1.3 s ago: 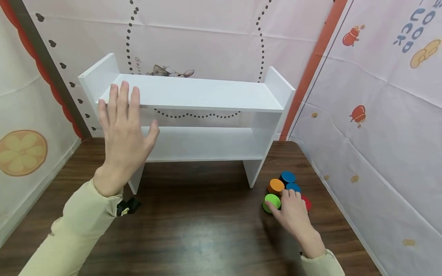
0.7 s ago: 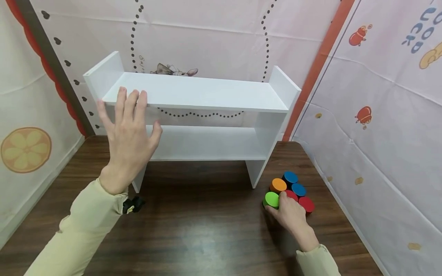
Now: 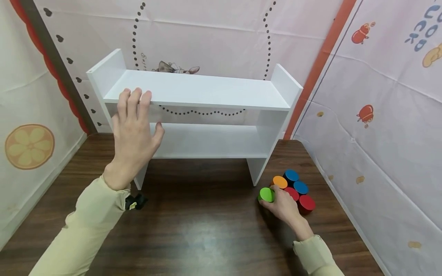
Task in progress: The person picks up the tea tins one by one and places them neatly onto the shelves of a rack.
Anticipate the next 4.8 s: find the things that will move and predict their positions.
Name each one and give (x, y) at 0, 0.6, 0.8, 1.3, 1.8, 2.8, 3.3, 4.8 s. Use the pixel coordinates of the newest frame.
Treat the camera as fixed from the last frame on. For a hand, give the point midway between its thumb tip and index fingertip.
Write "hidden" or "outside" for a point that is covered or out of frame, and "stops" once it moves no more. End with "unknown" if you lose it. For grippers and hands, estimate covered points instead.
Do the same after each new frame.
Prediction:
green tea tin: (267, 196) (257, 183) (253, 177) (244, 158) (238, 128) (210, 82) (203, 84) (203, 86)
right hand: (263, 197) (252, 184) (249, 178) (240, 159) (233, 128) (204, 81) (196, 84) (296, 166)

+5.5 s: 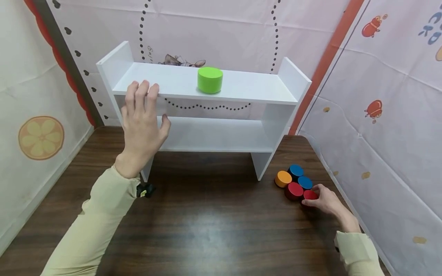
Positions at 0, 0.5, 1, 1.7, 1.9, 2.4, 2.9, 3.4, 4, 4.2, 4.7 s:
red tea tin: (310, 197) (309, 198) (312, 198) (305, 182) (301, 177) (291, 163) (275, 148) (265, 130) (258, 102) (254, 91) (245, 79)
right hand: (307, 197) (308, 200) (309, 200) (302, 183) (298, 177) (287, 164) (273, 151) (263, 132) (254, 103) (251, 92) (241, 80)

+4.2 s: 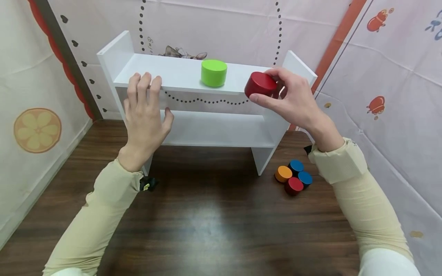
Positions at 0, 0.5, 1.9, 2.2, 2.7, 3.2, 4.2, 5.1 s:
red tea tin: (260, 86) (251, 74) stops
red tea tin: (294, 186) (294, 186) (294, 186) (294, 186) (294, 186) (291, 184) (282, 176) (279, 127)
right hand: (256, 87) (245, 75) (285, 120) (292, 147) (297, 186) (292, 184) (279, 176) (277, 130)

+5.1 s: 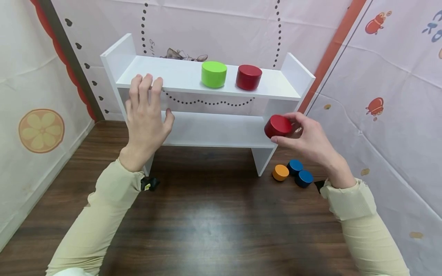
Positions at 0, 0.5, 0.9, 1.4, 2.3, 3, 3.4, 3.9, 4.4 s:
red tea tin: (278, 127) (279, 95) (282, 77) stops
right hand: (276, 130) (277, 96) (279, 76) (277, 76) (299, 115) (281, 179) (278, 173) (275, 170) (274, 170)

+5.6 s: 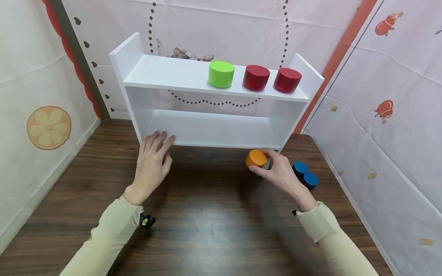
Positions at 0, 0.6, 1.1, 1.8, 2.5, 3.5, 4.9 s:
orange tea tin: (256, 159) (243, 144) (229, 135) (212, 132) stops
blue tea tin: (299, 169) (299, 169) (299, 169) (299, 169) hidden (296, 168) (289, 157)
right hand: (252, 161) (238, 146) (224, 136) (207, 132) (283, 153) (296, 169) (289, 157)

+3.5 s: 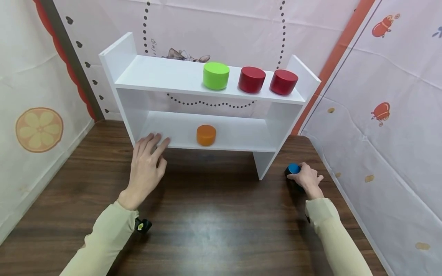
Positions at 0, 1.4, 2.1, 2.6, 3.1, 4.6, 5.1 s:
blue tea tin: (293, 170) (286, 160) (273, 156) (248, 142) (231, 134) stops
blue tea tin: (307, 184) (307, 184) (307, 184) (307, 184) (307, 184) (292, 178) (284, 170)
right hand: (293, 171) (285, 160) (272, 157) (245, 142) (230, 133) (290, 176) (280, 169)

